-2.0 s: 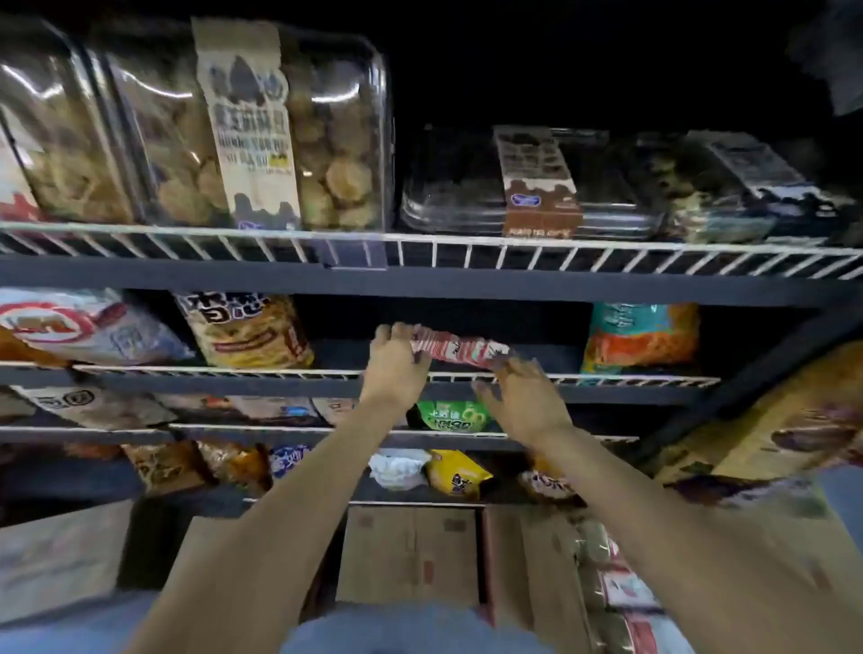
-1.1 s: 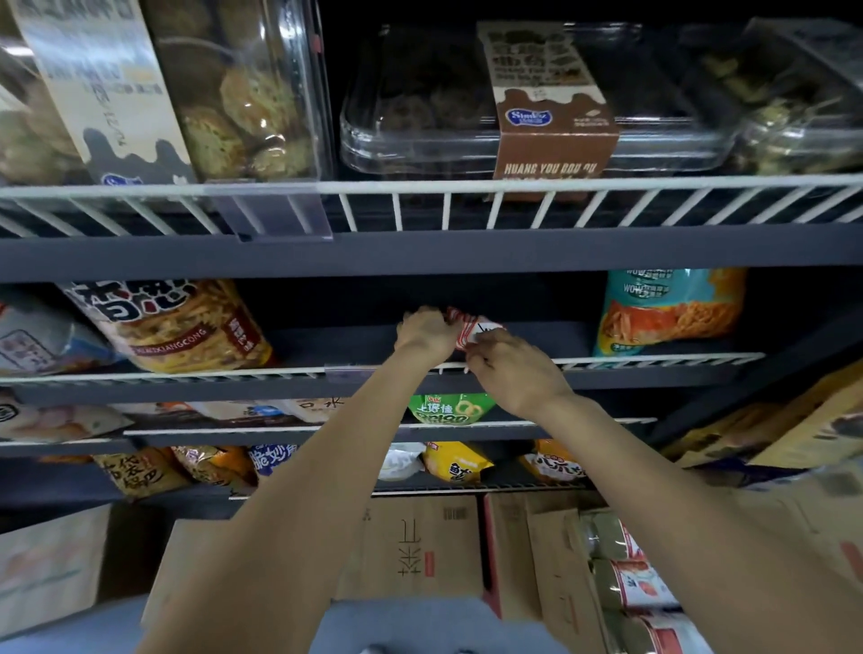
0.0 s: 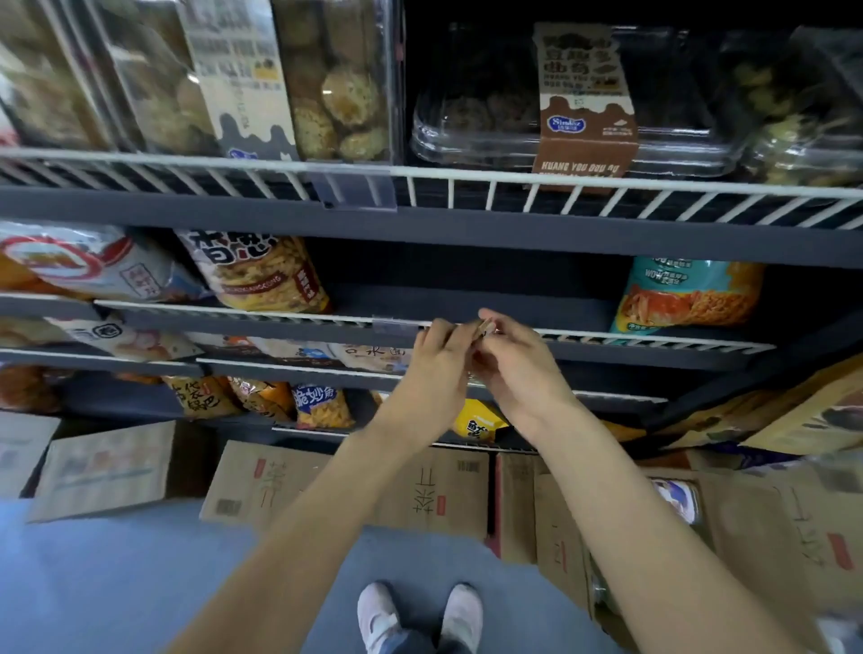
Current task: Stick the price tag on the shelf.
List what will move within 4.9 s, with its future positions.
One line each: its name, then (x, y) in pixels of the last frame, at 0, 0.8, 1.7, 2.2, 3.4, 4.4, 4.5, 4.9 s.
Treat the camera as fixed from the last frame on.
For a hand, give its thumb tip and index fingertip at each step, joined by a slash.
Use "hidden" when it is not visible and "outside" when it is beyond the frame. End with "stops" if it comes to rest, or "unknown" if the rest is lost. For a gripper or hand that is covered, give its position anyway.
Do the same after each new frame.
stack of red-bordered price tags: (481, 330) outside outside outside outside outside outside outside
left hand: (454, 354)/(477, 319) outside outside outside outside outside outside outside
right hand: (472, 339)/(468, 311) outside outside outside outside outside outside outside

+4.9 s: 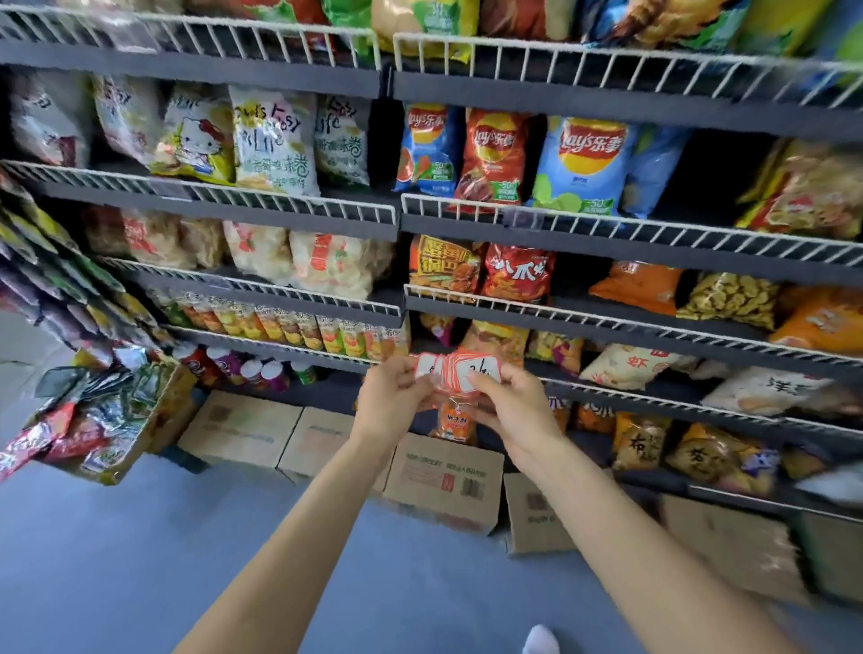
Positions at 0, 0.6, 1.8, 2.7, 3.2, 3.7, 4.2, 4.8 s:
stack of red-bordered price tags: (457, 372) outside outside outside outside outside outside outside
left hand: (435, 374)/(439, 371) (861, 504)/(825, 500) outside outside outside outside outside outside
right hand: (468, 374)/(460, 367) outside outside outside outside outside outside outside

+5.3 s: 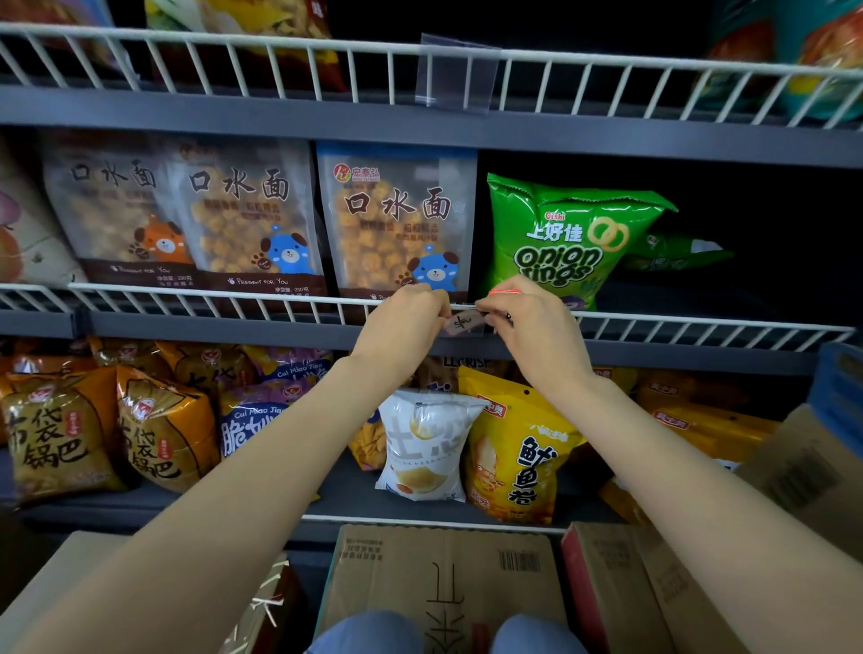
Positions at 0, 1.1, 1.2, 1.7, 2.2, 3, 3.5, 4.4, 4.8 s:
stack of red-bordered price tags: (504, 294) (514, 295) (513, 294) (510, 296) (453, 297) (332, 299) outside outside outside
left hand: (442, 312)/(443, 309) (423, 318)/(443, 309) (412, 340)/(433, 333) (415, 339)/(435, 327) (427, 305)/(447, 290) (306, 299)/(318, 296) outside outside outside
right hand: (488, 310)/(476, 297) (501, 310)/(484, 292) (503, 309)/(484, 291) (502, 310)/(484, 292) (497, 314)/(479, 299) (323, 292)/(319, 287) outside outside outside

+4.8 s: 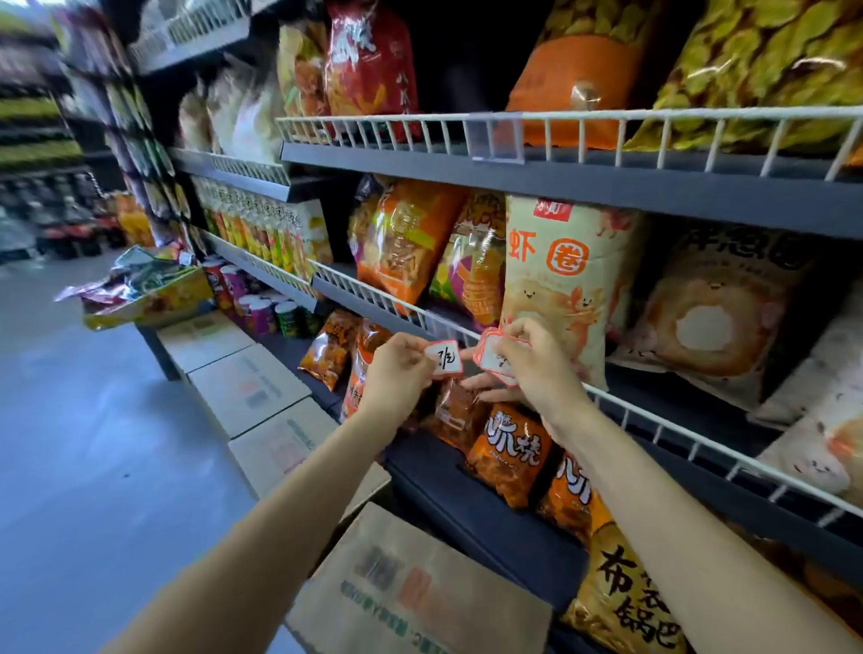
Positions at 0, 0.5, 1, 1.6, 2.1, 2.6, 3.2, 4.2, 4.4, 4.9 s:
stack of red-bordered price tags: (495, 351) (451, 336) (451, 329) (451, 344) (451, 355) (458, 344) hidden (452, 349) stops
single handwritten price tag: (444, 357) (413, 327) (417, 325) (406, 330) (431, 327) (439, 333) stops
left hand: (432, 355)/(432, 353) (399, 321)/(403, 322) (407, 320)/(404, 326) (397, 320)/(395, 324) (416, 316)/(429, 317) (426, 314)/(437, 310) (406, 325)/(413, 329) (416, 336)/(417, 327) (428, 328)/(421, 318) (417, 331)/(429, 322)
right hand: (493, 342)/(495, 340) (449, 323)/(439, 317) (450, 325)/(441, 316) (449, 343)/(441, 327) (444, 348)/(439, 329) (452, 341)/(442, 321) (452, 344)/(442, 313) (449, 349)/(446, 318) (445, 347)/(446, 322) (440, 349)/(444, 320)

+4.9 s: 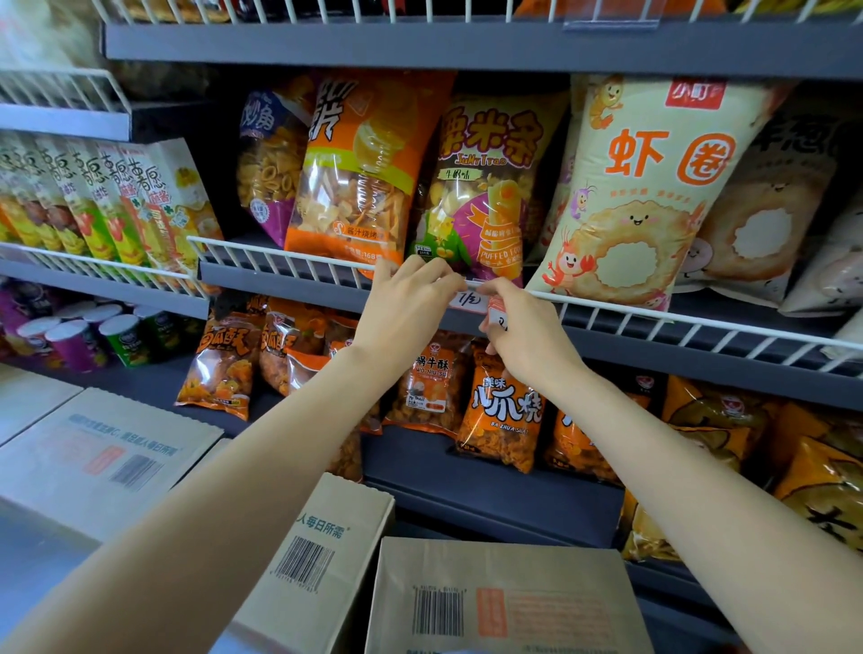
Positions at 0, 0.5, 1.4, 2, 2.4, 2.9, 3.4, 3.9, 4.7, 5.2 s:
stack of red-bordered price tags: (496, 316) (517, 317) (71, 292) outside outside outside (1, 265) outside outside outside
left hand: (432, 304)/(454, 288) (455, 289)/(461, 256) (44, 280)/(53, 273) outside outside outside outside/(7, 246) outside outside outside
right hand: (484, 318)/(475, 281) (487, 322)/(496, 305) (61, 297)/(69, 291) outside outside outside (16, 231)/(10, 231) (9, 234)/(0, 235) (2, 241)/(9, 244) (36, 275)/(22, 259)

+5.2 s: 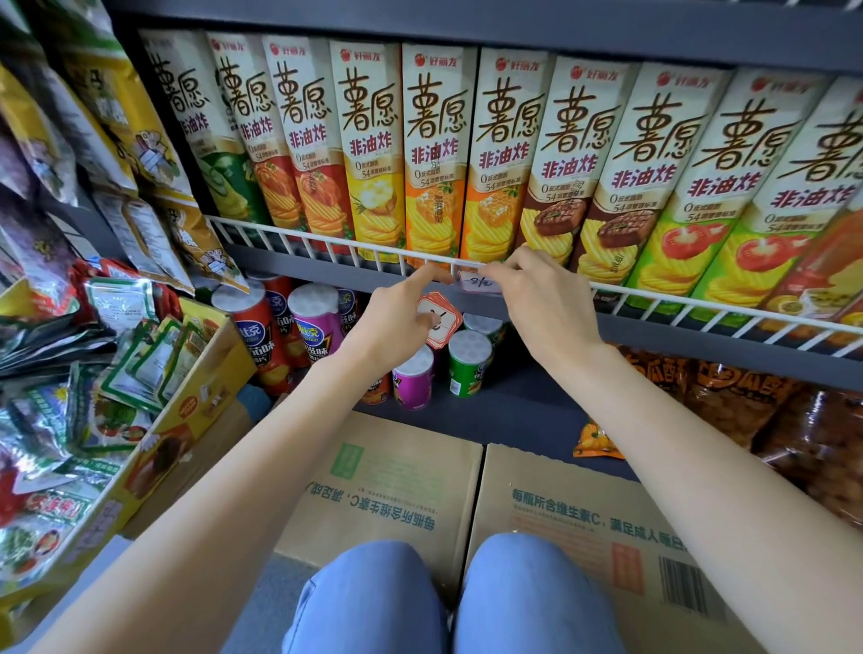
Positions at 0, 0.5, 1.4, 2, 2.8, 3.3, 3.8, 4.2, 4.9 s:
stack of red-bordered price tags: (437, 320) (439, 315) (408, 242) (462, 135) outside outside (452, 2) (402, 17) (389, 39)
left hand: (431, 308)/(449, 276) (437, 303)/(449, 270) (408, 233)/(400, 222) (462, 119)/(435, 97) outside outside outside (402, 0)/outside (388, 24)/outside
right hand: (534, 314)/(504, 287) (528, 313)/(500, 287) (499, 308)/(492, 250) (514, 122)/(484, 117) outside outside outside outside outside

